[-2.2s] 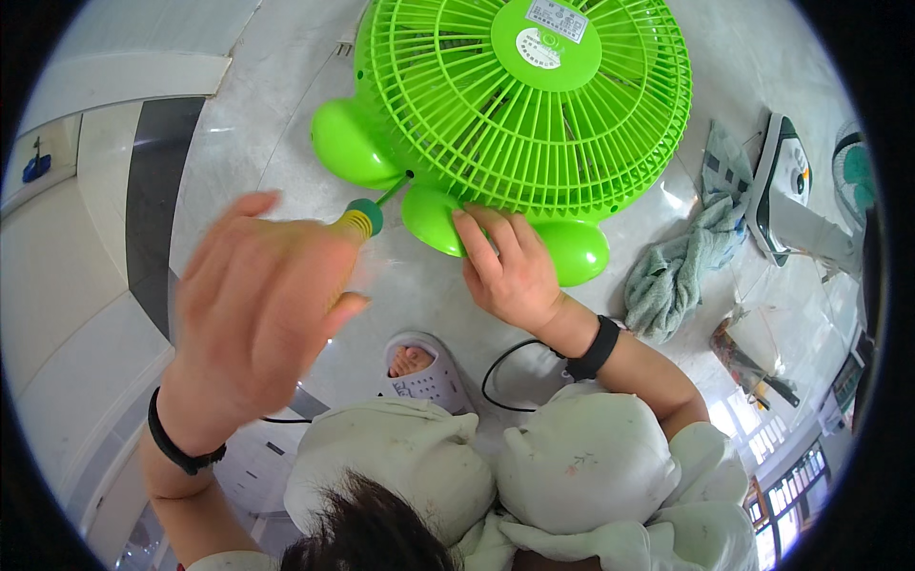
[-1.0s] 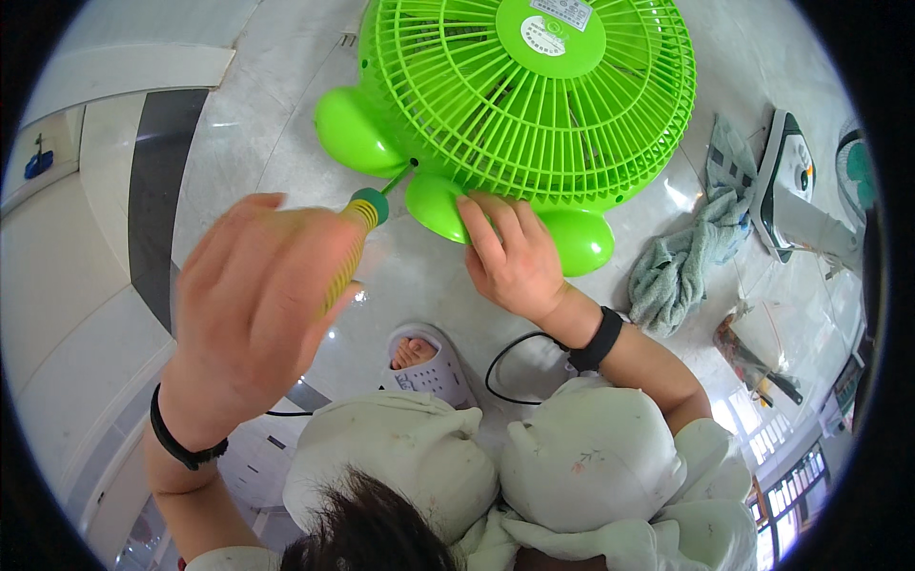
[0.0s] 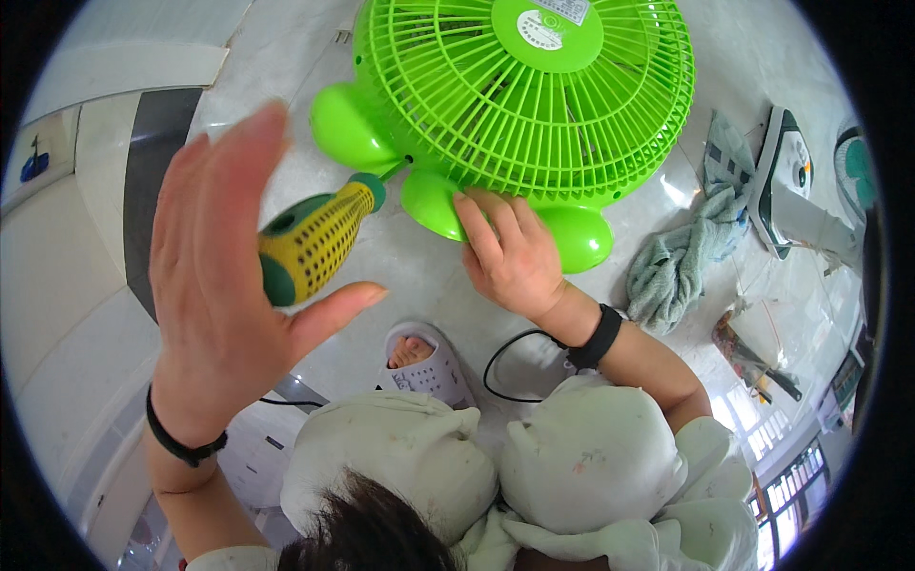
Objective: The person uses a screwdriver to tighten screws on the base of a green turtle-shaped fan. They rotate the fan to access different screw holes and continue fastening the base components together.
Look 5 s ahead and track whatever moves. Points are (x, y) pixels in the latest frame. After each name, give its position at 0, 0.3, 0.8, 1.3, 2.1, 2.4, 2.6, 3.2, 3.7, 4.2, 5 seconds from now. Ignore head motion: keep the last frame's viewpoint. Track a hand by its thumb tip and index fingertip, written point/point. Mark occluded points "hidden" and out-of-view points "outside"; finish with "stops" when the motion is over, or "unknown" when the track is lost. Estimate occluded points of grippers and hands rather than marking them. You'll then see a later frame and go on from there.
yellow and green screwdriver: (337, 217) (328, 190) (353, 215) (320, 202) (327, 209) (351, 212) (326, 205) (313, 229) (323, 227) (325, 239) (334, 236)
left hand: (337, 258)/(303, 148) (292, 254)/(310, 176) (350, 305)/(384, 237) (299, 257)/(273, 141) (308, 268)/(314, 156) (313, 300)/(341, 220) (301, 265)/(316, 178) (333, 296)/(304, 188) (308, 279)/(306, 177) (343, 319)/(351, 204) (309, 277)/(295, 195)

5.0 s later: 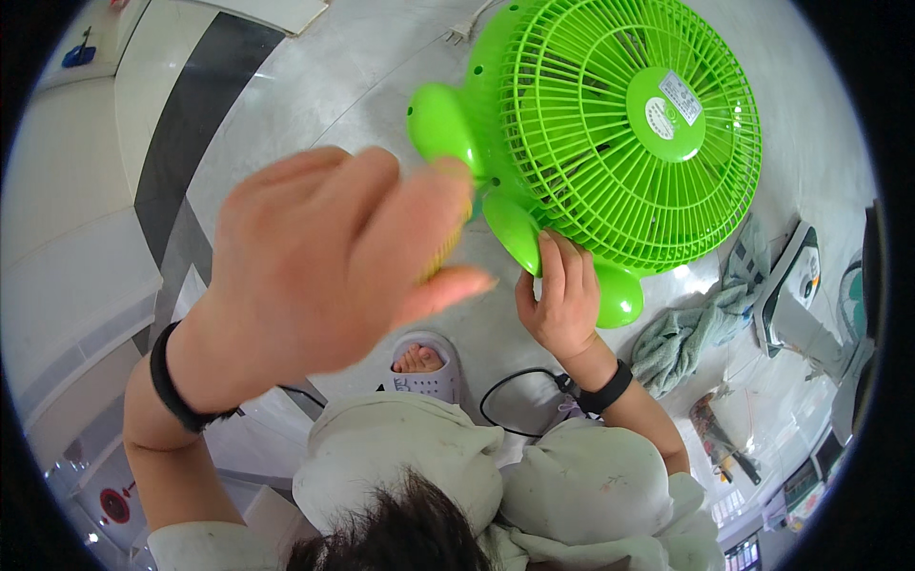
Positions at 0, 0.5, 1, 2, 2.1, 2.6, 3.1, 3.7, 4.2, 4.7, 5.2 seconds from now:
yellow and green screwdriver: (449, 240) (422, 209) (420, 230) (416, 262) (377, 217) (416, 222) (460, 229) (452, 219) (444, 223) (437, 227) (273, 159)
left hand: (398, 271)/(430, 187) (432, 275)/(471, 185) (408, 266)/(438, 186) (393, 269)/(391, 207) (415, 272)/(421, 197) (429, 280)/(496, 195) (429, 267)/(477, 173) (418, 263)/(468, 160) (442, 312)/(508, 226) (415, 258)/(413, 203) (201, 172)/(186, 151)

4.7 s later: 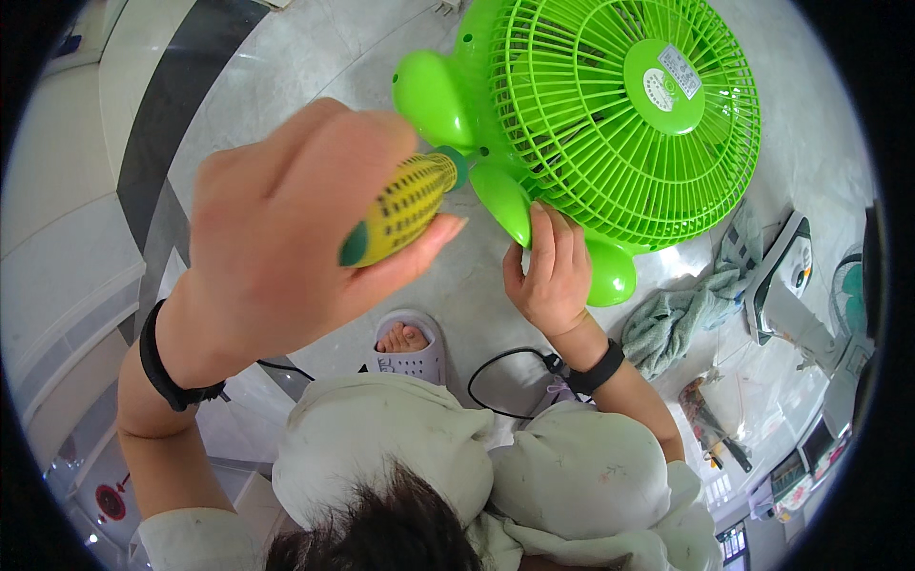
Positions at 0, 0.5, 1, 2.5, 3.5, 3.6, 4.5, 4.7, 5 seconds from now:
yellow and green screwdriver: (420, 188) (249, 124) (333, 156) (340, 118) (301, 259) (299, 249) (345, 139) (364, 122) hidden
green turtle-shaped fan: (600, 118) (602, 110) (594, 107) (596, 92) (603, 99) (603, 95) (602, 92) (602, 92) (611, 91)
left hand: (397, 224)/(394, 159) (174, 140)/(160, 120) (323, 192)/(307, 192) (343, 170)/(305, 148) (263, 332)/(234, 276) (269, 318)/(243, 263) (306, 190)/(318, 133) (337, 156)/(352, 101) (399, 127)/(428, 69)
right hand: (523, 242)/(534, 197) (524, 246)/(536, 202) (533, 248)/(542, 205) (534, 240)/(551, 199) (520, 252)/(499, 216) (514, 248)/(490, 211) unknown

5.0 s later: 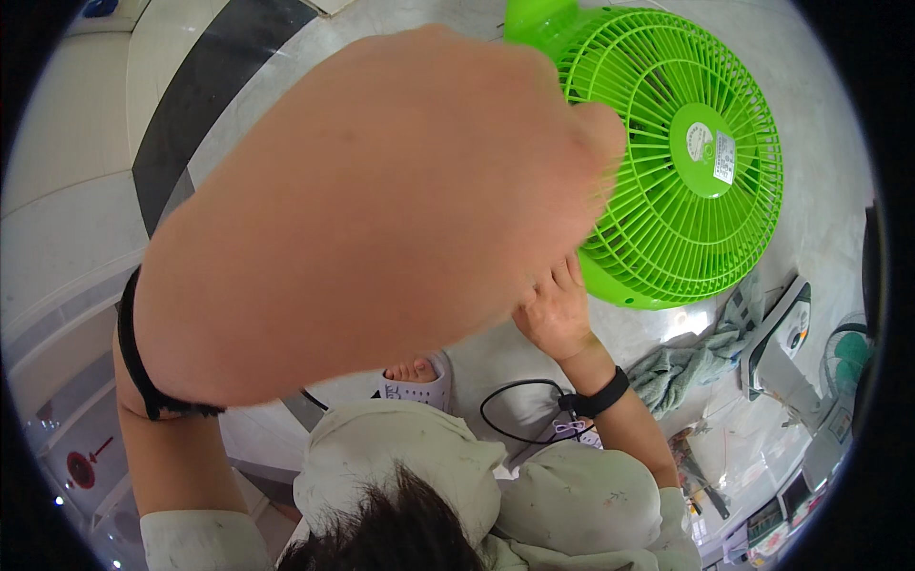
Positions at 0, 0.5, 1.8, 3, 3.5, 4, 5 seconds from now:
yellow and green screwdriver: hidden hidden hidden (454, 128) (480, 187) (452, 122) (457, 135)
left hand: (474, 197)/(518, 147) (439, 142)/(467, 122) (422, 157)/(459, 108) (421, 168)/(496, 72) (439, 196)/(521, 126) (385, 165)/(462, 53) (403, 164)/(487, 46)

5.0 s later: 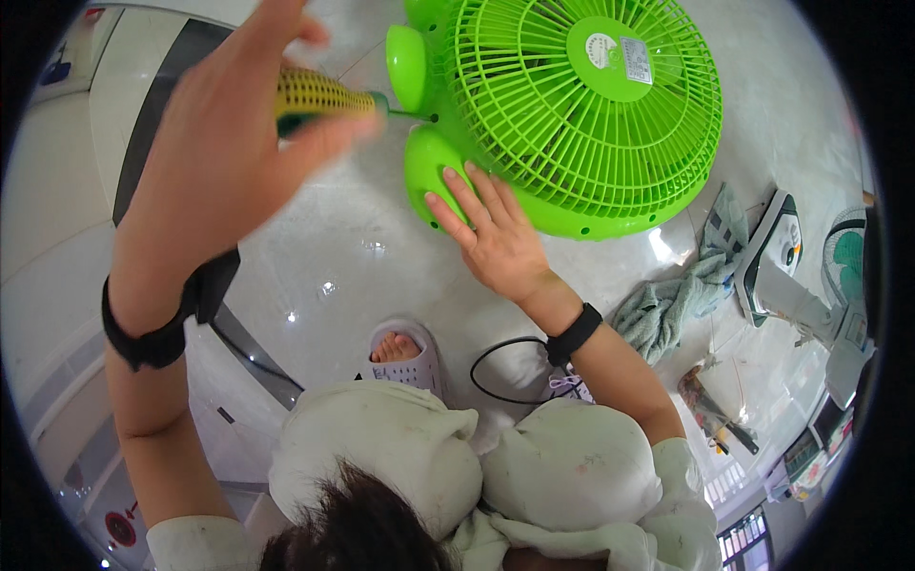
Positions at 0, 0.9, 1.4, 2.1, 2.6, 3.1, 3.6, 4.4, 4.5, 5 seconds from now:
yellow and green screwdriver: (340, 100) (350, 127) (331, 88) (360, 121) (348, 110) (346, 96) (355, 115) (355, 117) (342, 90) (373, 120)
left hand: (306, 137)/(342, 23) (324, 165)/(379, 72) (299, 111)/(328, 17) (300, 146)/(367, 12) (307, 156)/(351, 13) (314, 130)/outside (311, 150)/(362, 22) (305, 147)/(324, 29) (300, 135)/(311, 19) (333, 162)/(365, 40)

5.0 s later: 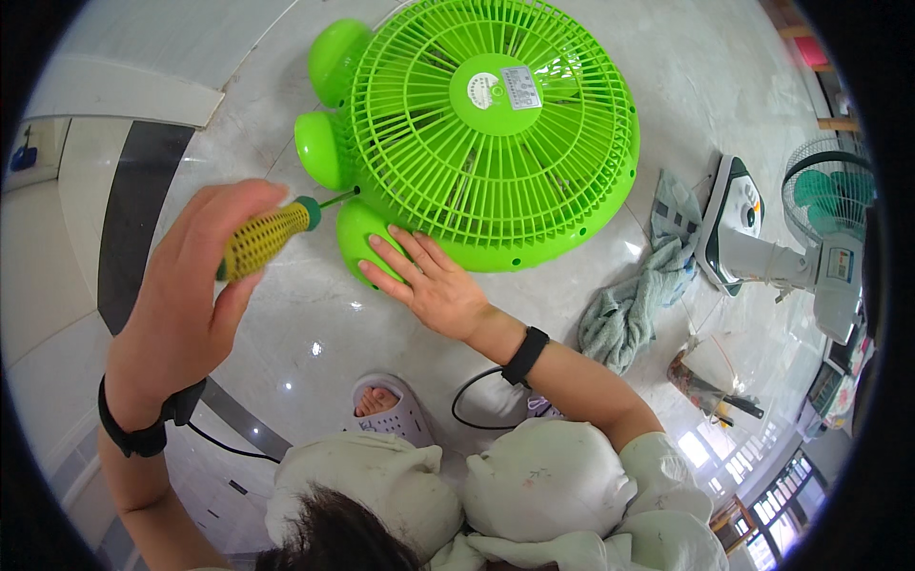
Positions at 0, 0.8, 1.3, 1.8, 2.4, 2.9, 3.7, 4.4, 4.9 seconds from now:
yellow and green screwdriver: (282, 226) (266, 225) (259, 206) (272, 225) (264, 212) (260, 232) (258, 222) (184, 233) (259, 235)
left hand: (264, 262)/(255, 167) (244, 267)/(253, 189) (243, 234)/(212, 163) (242, 267)/(240, 181) (244, 256)/(239, 154) (268, 262)/(251, 165) (265, 246)/(250, 197) (163, 212)/(138, 209) (247, 265)/(245, 269)
right hand: (410, 288)/(361, 261) (410, 286)/(362, 261) (407, 288)/(359, 263) (409, 288)/(360, 260) (412, 288)/(363, 264) (423, 283)/(373, 262) (423, 281)/(377, 258) stops

